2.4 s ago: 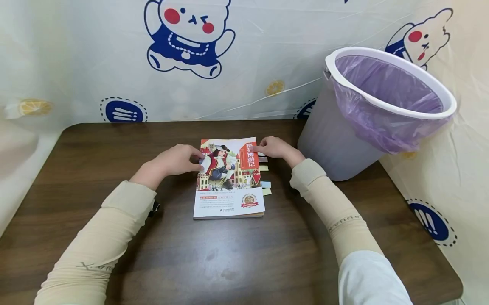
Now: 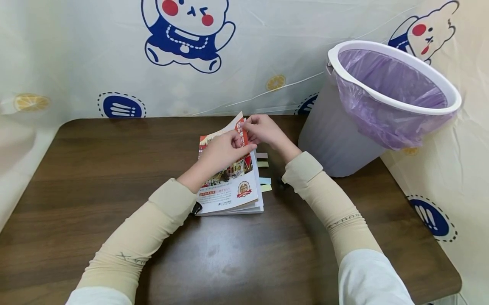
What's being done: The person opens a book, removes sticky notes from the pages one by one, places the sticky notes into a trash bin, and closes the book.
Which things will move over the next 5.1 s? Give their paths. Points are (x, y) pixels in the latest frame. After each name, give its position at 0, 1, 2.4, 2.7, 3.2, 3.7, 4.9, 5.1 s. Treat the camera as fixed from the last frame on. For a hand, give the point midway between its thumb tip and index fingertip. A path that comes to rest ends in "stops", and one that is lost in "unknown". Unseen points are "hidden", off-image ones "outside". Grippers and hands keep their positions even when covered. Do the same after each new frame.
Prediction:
illustrated paperback book: (229, 174) (230, 173) (206, 173) (203, 172) (202, 174) (204, 173) (211, 167) (211, 168)
left hand: (239, 148) (233, 147) (153, 147) (150, 148) (151, 158) (164, 160) (190, 154) (193, 158)
right hand: (234, 127) (240, 134) (248, 148) (247, 149) (239, 160) (239, 171) (248, 165) (245, 166)

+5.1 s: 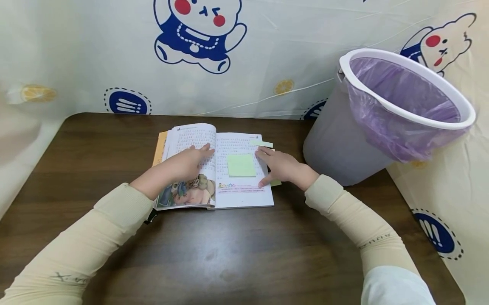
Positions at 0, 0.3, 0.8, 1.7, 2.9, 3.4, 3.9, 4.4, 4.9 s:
green square sticky note: (241, 165) (241, 165) (241, 165) (243, 166) (240, 157) (240, 154) (241, 152) (244, 148) (249, 145)
left hand: (197, 159) (202, 164) (215, 174) (215, 182) stops
right hand: (249, 169) (243, 170) (243, 172) (238, 170) (245, 162) (247, 161) (249, 160) (252, 160) (256, 159)

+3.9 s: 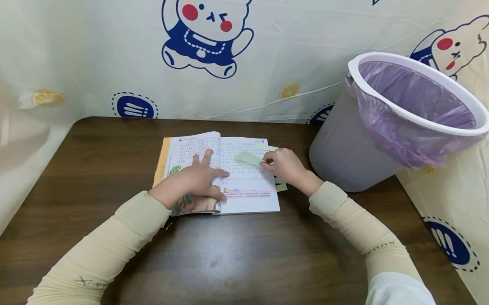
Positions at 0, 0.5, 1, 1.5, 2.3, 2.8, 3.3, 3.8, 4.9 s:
green square sticky note: (248, 158) (251, 155) (256, 153) (261, 150) (264, 140) (269, 136) (282, 129) (317, 87) (448, 66)
right hand: (255, 164) (258, 164) (261, 163) (266, 162) (272, 153) (284, 142) (302, 129) (344, 96) (458, 87)

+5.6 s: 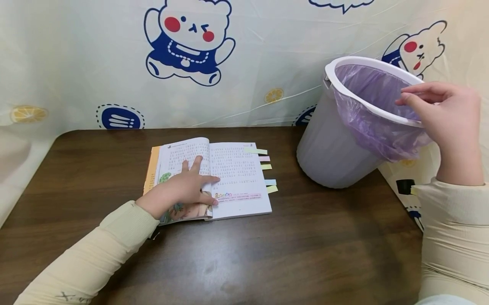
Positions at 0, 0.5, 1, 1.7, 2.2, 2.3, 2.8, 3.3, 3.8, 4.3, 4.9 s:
right hand: (396, 94) (398, 71) (363, 68) (286, 95) (258, 131) (258, 137) (256, 150) (258, 149) (261, 148) (264, 150) (263, 153)

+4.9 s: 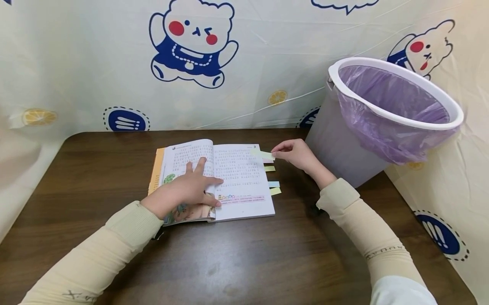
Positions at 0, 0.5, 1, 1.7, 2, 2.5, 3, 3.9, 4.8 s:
pale green sticky strip: (262, 154) (263, 153) (264, 146) (283, 131) (293, 122) (333, 94) (379, 80) hidden hidden
right hand: (266, 154) (268, 153) (272, 146) (294, 131) (305, 124) (353, 99) (396, 84) (410, 94) (405, 90)

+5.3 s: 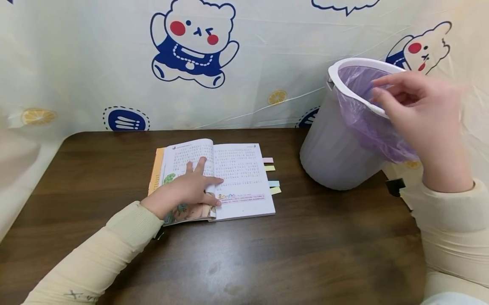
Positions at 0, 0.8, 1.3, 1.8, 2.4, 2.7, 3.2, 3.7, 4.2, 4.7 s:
pink sticky strip: (268, 160) (268, 160) (268, 160) (267, 160) (267, 158) (267, 155) (266, 147) (252, 128) (225, 121) (211, 122)
left hand: (214, 193) (214, 193) (214, 193) (214, 193) (214, 193) (214, 192) (209, 183) (206, 170) (201, 154) (203, 151)
right hand: (369, 87) (262, 140) (261, 150) (260, 157) (259, 158) (260, 153) (257, 144) (239, 131) (211, 126) (198, 126)

